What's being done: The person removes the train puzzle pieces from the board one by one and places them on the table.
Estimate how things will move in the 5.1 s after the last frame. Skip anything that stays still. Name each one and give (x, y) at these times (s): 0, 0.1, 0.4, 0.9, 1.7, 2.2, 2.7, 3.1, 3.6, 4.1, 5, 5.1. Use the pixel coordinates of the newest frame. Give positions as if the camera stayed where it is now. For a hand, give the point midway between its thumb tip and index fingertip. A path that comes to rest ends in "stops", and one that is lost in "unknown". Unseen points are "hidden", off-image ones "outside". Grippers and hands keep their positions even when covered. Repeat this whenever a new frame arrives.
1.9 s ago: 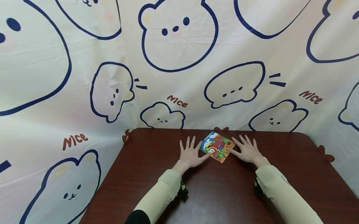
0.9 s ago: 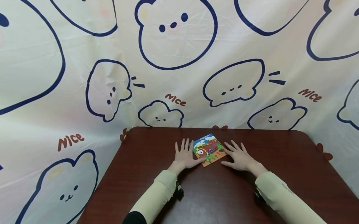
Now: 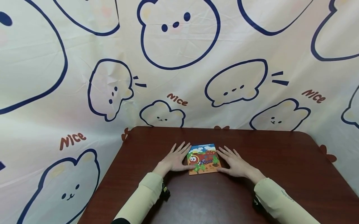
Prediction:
right hand: (213, 159) (212, 160) (211, 161) (210, 164) (205, 155) (203, 156) (202, 155) (202, 153) (202, 152) (203, 152) (209, 150) (210, 149)

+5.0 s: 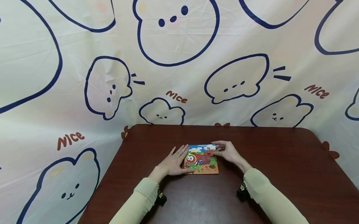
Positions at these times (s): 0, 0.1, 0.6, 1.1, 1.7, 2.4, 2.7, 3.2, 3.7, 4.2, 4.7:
corner puzzle piece with cloud and red rock: (211, 149) (213, 148) (231, 147) (245, 148) (249, 150) stops
right hand: (209, 148) (211, 147) (228, 145) (242, 147) (247, 149) (249, 146) (243, 139) (224, 137) (208, 143) (199, 147) (197, 147)

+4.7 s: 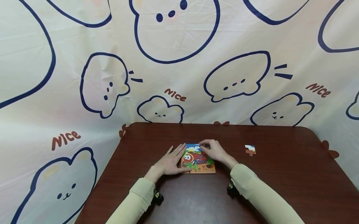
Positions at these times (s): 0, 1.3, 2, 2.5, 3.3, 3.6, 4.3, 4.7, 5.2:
blue sky edge puzzle piece: (197, 148) (198, 149) (199, 148) (199, 148) (203, 147) (214, 146) (231, 147) (233, 147) (236, 146)
right hand: (196, 146) (198, 147) (195, 149) (196, 149) (202, 147) (212, 146) (230, 146) (232, 147) (236, 148)

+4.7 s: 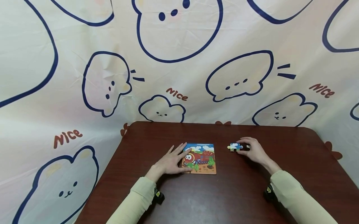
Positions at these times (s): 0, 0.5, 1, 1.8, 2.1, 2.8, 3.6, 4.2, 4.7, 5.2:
right hand: (234, 147) (237, 148) (233, 140) (197, 143) (193, 144) (194, 146) (191, 148) (188, 148) (187, 147) (191, 145)

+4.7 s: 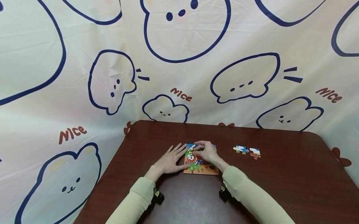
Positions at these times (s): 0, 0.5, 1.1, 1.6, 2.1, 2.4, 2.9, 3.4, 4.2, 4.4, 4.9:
corner puzzle piece with sky and yellow-green patch: (192, 149) (195, 147) (220, 144) (228, 146) stops
right hand: (189, 148) (194, 145) (217, 142) (226, 144) (229, 147) (229, 145) (215, 157) (210, 159) (206, 159) stops

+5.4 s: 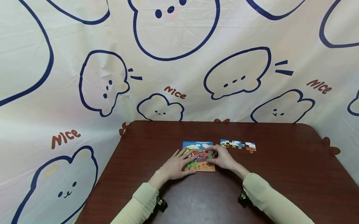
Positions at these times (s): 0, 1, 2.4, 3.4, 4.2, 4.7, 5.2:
red puzzle piece with green cactus: (206, 154) (208, 155) (253, 158) stops
right hand: (202, 155) (207, 153) (251, 158) (252, 156) (209, 150) (199, 154) (196, 153)

